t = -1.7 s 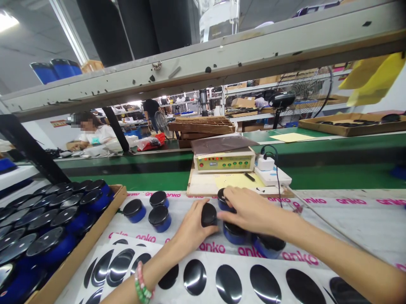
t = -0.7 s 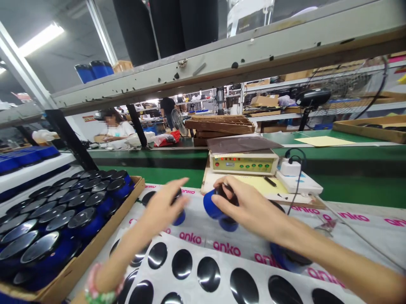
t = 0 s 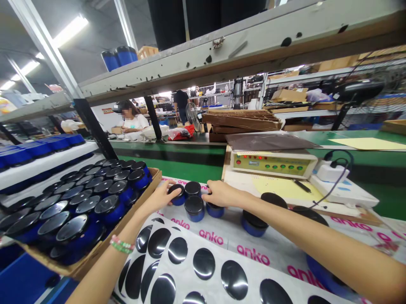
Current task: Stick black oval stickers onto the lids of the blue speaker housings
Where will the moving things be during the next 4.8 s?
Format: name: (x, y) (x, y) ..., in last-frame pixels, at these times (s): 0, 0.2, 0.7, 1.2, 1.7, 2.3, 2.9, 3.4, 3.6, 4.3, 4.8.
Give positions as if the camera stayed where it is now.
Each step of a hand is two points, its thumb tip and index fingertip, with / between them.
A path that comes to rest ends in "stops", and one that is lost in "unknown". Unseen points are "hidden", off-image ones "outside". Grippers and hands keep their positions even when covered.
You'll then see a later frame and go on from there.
blue speaker housing with black lid: (215, 207) (208, 210) (200, 204) stops
blue speaker housing with black lid: (176, 194) (182, 188) stops
blue speaker housing with black lid: (254, 223) (254, 223) (254, 223) (254, 223) (290, 234) (317, 255) stops
blue speaker housing with black lid: (324, 274) (324, 274) (324, 274) (324, 274) (317, 246) (340, 257) stops
blue speaker housing with black lid: hidden hidden hidden hidden hidden hidden (345, 199) (345, 216) (353, 221) (350, 205) (344, 203)
black charging cable: (330, 191) (311, 189) (320, 190) outside outside outside outside outside outside outside outside
right hand: (204, 196)/(207, 193) (197, 198)/(201, 196) (195, 207)/(203, 202) (372, 201)/outside (327, 261)/(343, 256) outside outside outside outside outside/(393, 226) (395, 229)/(383, 237)

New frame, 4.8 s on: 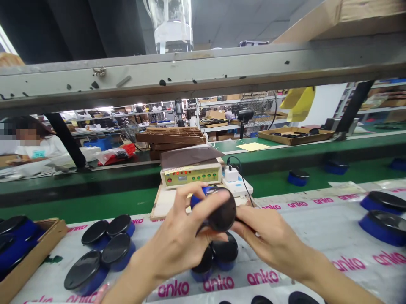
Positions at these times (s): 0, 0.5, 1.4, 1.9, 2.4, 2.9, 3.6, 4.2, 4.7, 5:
blue speaker housing with black lid: (214, 208) (239, 205) (242, 219) (242, 219) (242, 219) (242, 219) (242, 219) (235, 213) (237, 223) (237, 223)
blue speaker housing with black lid: hidden hidden (223, 205) (220, 207) (223, 213) (221, 202) (200, 188) (201, 262) stops
black charging cable: (246, 187) (288, 194) (260, 180) (252, 185) (244, 183) (241, 178) (268, 209) (246, 193) (243, 188) (238, 197)
left hand: (218, 226)/(226, 198) (246, 216)/(246, 193) (213, 192)/(232, 194) (227, 196)/(222, 187) (251, 232)/(246, 200) (231, 225)/(246, 222) (216, 210)/(220, 174) (192, 240)/(209, 214) (202, 235)/(194, 203) (207, 243)/(208, 215)
right hand: (231, 222)/(230, 229) (313, 141)/(318, 141) (265, 200)/(262, 214) (256, 219)/(255, 229) (235, 211)/(230, 214) (240, 209)/(236, 213) (273, 198)/(270, 203) (237, 222)/(239, 214) (219, 217)/(214, 201) (194, 226)/(191, 206)

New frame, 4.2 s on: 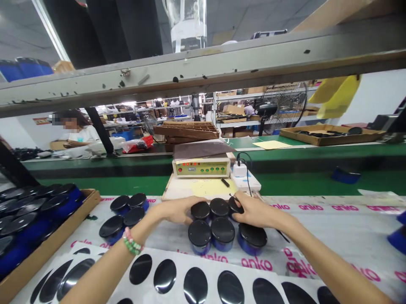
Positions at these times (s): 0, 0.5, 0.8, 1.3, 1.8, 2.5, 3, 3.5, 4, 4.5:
blue speaker housing with black lid: (134, 219) (134, 219) (134, 219) (134, 219) (134, 219) (134, 219) (128, 221) (115, 223) stops
blue speaker housing with black lid: (112, 229) (112, 229) (112, 229) (112, 229) (112, 229) (112, 229) (109, 227) (99, 223) stops
blue speaker housing with black lid: (200, 211) (195, 202) (195, 205) (180, 219) (104, 212) (102, 211) (115, 203) stops
blue speaker housing with black lid: (237, 205) (240, 213) stops
black charging cable: (250, 187) (245, 180) (235, 185) (226, 198) (224, 191) (222, 185) (221, 187) (224, 186) (220, 172) (234, 181)
left hand: (194, 221)/(212, 202) (202, 216)/(199, 190) (204, 220)/(208, 198) (188, 238)/(197, 211) (105, 203)/(104, 198) (110, 217)/(111, 193) (105, 241)/(118, 199) (115, 204)/(116, 195) (120, 228)/(123, 203) (139, 237)/(150, 208)
right hand: (238, 212)/(241, 206) (218, 203)/(217, 190) (194, 205)/(194, 190) (176, 223)/(180, 211) unknown

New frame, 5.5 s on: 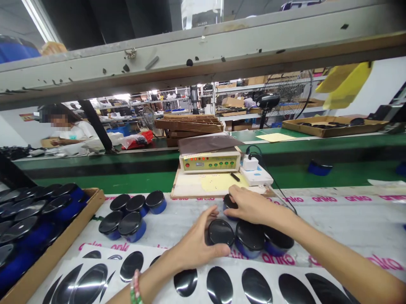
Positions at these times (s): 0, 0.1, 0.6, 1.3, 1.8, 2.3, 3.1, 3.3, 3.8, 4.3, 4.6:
blue speaker housing with black lid: (231, 203) (227, 199) (212, 212) (155, 226) stops
blue speaker housing with black lid: (259, 210) (259, 210) (259, 210) (259, 210) (259, 210) (259, 210) (259, 210) (259, 210) (257, 205) (241, 203) (211, 190)
blue speaker housing with black lid: (219, 236) (221, 238) (221, 238) (221, 238) (221, 238) (221, 238) (225, 223) (229, 220) (226, 219) (223, 217) (220, 217)
blue speaker housing with black lid: (320, 168) (320, 168) (320, 168) (320, 168) (320, 168) (304, 160) (331, 199) (333, 205) stops
black charging cable: (279, 190) (280, 187) (262, 191) (296, 216) (309, 215) (286, 201) (297, 227) (296, 226) (268, 179) (258, 161) (249, 174)
left hand: (229, 253)/(216, 207) (221, 229)/(210, 198) (223, 229)/(210, 185) (152, 237)/(160, 213) (152, 228)/(160, 210) (197, 209)/(197, 190) (232, 240)/(233, 211) (235, 241)/(239, 208) (265, 265)/(250, 211) (254, 223)/(246, 177) (185, 179)/(186, 177)
right hand: (229, 208)/(235, 202) (225, 206)/(229, 201) (206, 200)/(212, 203) (323, 176)/(344, 187) (345, 176)/(356, 183) (297, 158)/(299, 158) (323, 202)/(343, 203) (317, 206)/(328, 206) (256, 208)/(258, 201) (240, 189)/(238, 186) (201, 185)/(211, 185)

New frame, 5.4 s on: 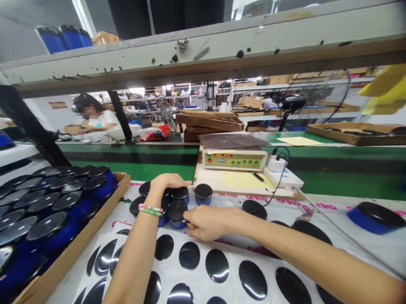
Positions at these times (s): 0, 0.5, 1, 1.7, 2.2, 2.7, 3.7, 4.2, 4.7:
blue speaker housing with black lid: (311, 234) (311, 234) (315, 239) (327, 242) stops
blue speaker housing with black lid: (254, 210) (258, 214) (283, 211) (302, 213) stops
blue speaker housing with black lid: (376, 218) (376, 218) (376, 218) (358, 208) (306, 205) (307, 205) (316, 202) (255, 190) (265, 213)
blue speaker housing with black lid: hidden hidden hidden outside outside outside outside outside (395, 179)
black charging cable: (277, 187) (325, 198) (337, 204) (325, 185) (337, 179) (367, 199) (324, 176) (398, 220) (316, 187)
left hand: (187, 185)/(181, 187) (257, 235)/(260, 199) (277, 222)/(285, 200) (308, 201)/(312, 198) (341, 203)/(329, 196) (346, 205)/(316, 181) (324, 221)/(359, 231) (265, 203)/(271, 173) (268, 226)/(275, 190)
right hand: (189, 234)/(194, 229) (356, 210)/(394, 220) (319, 234)/(335, 240) (366, 210)/(374, 207) (378, 216)/(368, 231) (364, 228)/(379, 252) (340, 226)/(337, 230) outside (376, 168)/(382, 168)

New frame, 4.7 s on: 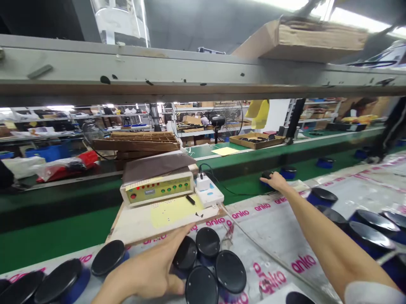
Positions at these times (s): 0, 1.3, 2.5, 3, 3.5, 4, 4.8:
blue speaker housing with black lid: (184, 254) (173, 274) stops
blue speaker housing with black lid: (268, 177) (168, 247) (152, 244) outside outside stops
blue speaker housing with black lid: hidden hidden hidden hidden (246, 214) (169, 240) (167, 226)
black charging cable: (235, 193) (210, 201) (204, 204) (213, 212) (222, 219) (201, 206) (203, 191)
left hand: (181, 278)/(191, 220) (181, 229)/(180, 209) (154, 260)/(168, 207) outside/(189, 255) (184, 218)/(201, 215) (169, 228)/(187, 215) (174, 234)/(181, 208)
right hand: (259, 170)/(262, 169) (207, 243)/(217, 259) (196, 240)/(203, 247) unknown

